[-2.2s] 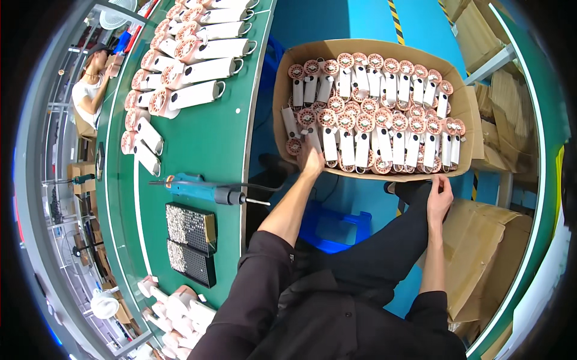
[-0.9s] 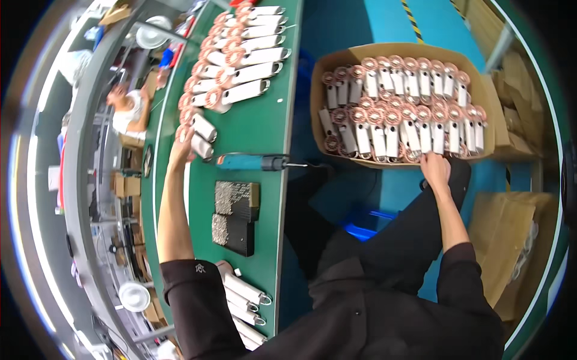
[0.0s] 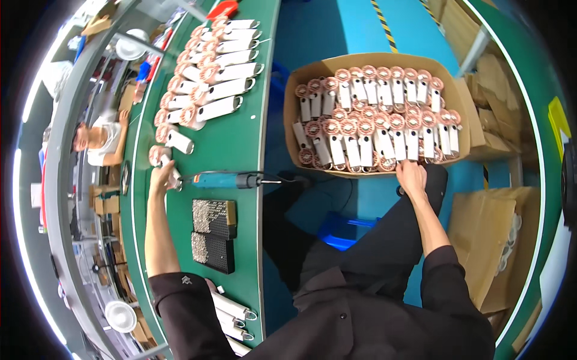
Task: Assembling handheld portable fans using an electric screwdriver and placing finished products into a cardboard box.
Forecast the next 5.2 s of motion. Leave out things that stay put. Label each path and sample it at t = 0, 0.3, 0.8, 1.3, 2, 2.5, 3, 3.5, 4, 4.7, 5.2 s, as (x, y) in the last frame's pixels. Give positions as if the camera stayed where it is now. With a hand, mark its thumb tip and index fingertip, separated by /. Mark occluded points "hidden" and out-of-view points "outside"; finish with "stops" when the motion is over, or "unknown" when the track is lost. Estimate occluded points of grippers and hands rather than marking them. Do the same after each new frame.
pink and white handheld fan: (166, 167) (145, 148) (300, 73) (297, 110) (319, 120) (296, 133) (298, 138) stops
left hand: (170, 162)/(169, 170) (154, 149)/(151, 157) (315, 76)/(294, 66) (306, 113)/(299, 116) (327, 124)/(315, 129) (300, 144)/(286, 139) (309, 154)/(294, 147) (329, 171)/(318, 164) (335, 219)/(333, 218) (357, 204)/(359, 205) (353, 198)/(356, 198)
right hand: (398, 164)/(404, 170) (400, 164)/(406, 168) (399, 163)/(405, 169) (401, 164)/(405, 169) (403, 165)/(406, 170) (405, 165)/(408, 170) (407, 163)/(410, 167) (399, 163)/(402, 168) (396, 163)/(400, 168) (340, 111)/(345, 107) (227, 120)/(224, 100)

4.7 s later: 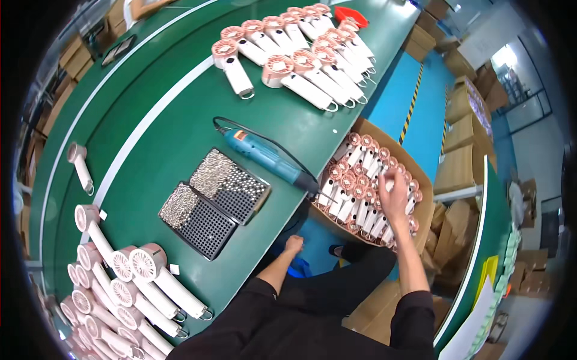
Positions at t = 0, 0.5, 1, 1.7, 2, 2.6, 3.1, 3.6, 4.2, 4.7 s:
pair of pink and white handheld fans: (307, 81) (298, 76) (295, 92) (409, 142) (363, 152) (324, 143) (320, 142) hidden hidden hidden
left hand: (303, 239)/(302, 241) (303, 233)/(305, 235) (298, 233)/(300, 235) (297, 234)/(300, 236) (300, 240)/(301, 243) (295, 243)/(295, 248) (297, 242)/(297, 247) (306, 241)/(308, 243) (320, 229)/(323, 231) (317, 228)/(319, 230)
right hand: (379, 176)/(384, 176) (296, 103)/(310, 86) (277, 116)/(296, 103) (402, 166)/(410, 151) (371, 165)/(368, 152) (337, 147)/(327, 141) (327, 146)/(320, 143) (382, 142)/(383, 137) (243, 83)/(256, 66) (246, 88)/(263, 71)

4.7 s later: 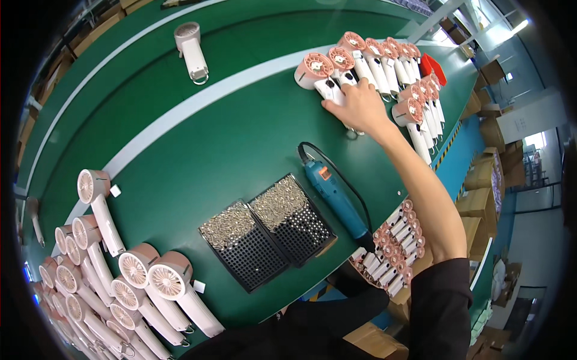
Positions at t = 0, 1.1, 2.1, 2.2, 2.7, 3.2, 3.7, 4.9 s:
pair of pink and white handheld fans: (334, 79) (397, 209) (378, 197) stops
pair of pink and white handheld fans: (417, 124) (417, 124) (417, 124) (417, 124) (413, 121) (387, 138) (413, 178) (386, 215)
left hand: (321, 253)/(322, 255) (304, 266)/(304, 268) (305, 263)/(305, 265) (306, 262)/(307, 264) (312, 259)/(312, 261) (307, 257)/(306, 258) (308, 258)/(309, 261) (297, 266)/(297, 267)
right hand: (327, 105)/(348, 94) (402, 224)/(402, 210) (385, 200)/(380, 194) (405, 196)/(405, 189) (411, 138)/(423, 129) (397, 178)/(403, 152) (416, 209)/(424, 190) (395, 220)/(394, 217)

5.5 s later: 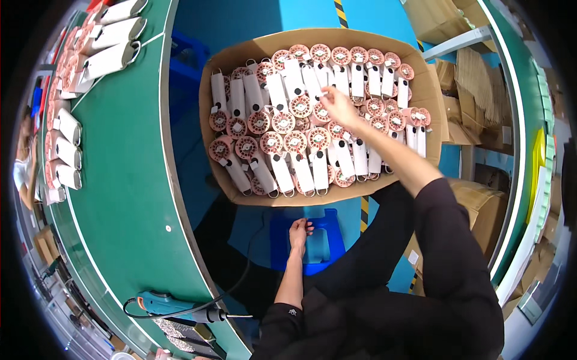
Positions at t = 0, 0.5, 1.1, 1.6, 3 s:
pair of pink and white handheld fans: (106, 49) (106, 49) (103, 45) (98, 117) (364, 86)
left hand: (303, 218)/(307, 219) (304, 214)/(307, 214) (308, 197)/(313, 192) (318, 189)/(321, 186) (307, 216)/(310, 217)
right hand: (322, 98)/(322, 88) (300, 95)/(303, 75) (122, 54)/(126, 26) (118, 131)/(124, 85) (381, 87)/(375, 79)

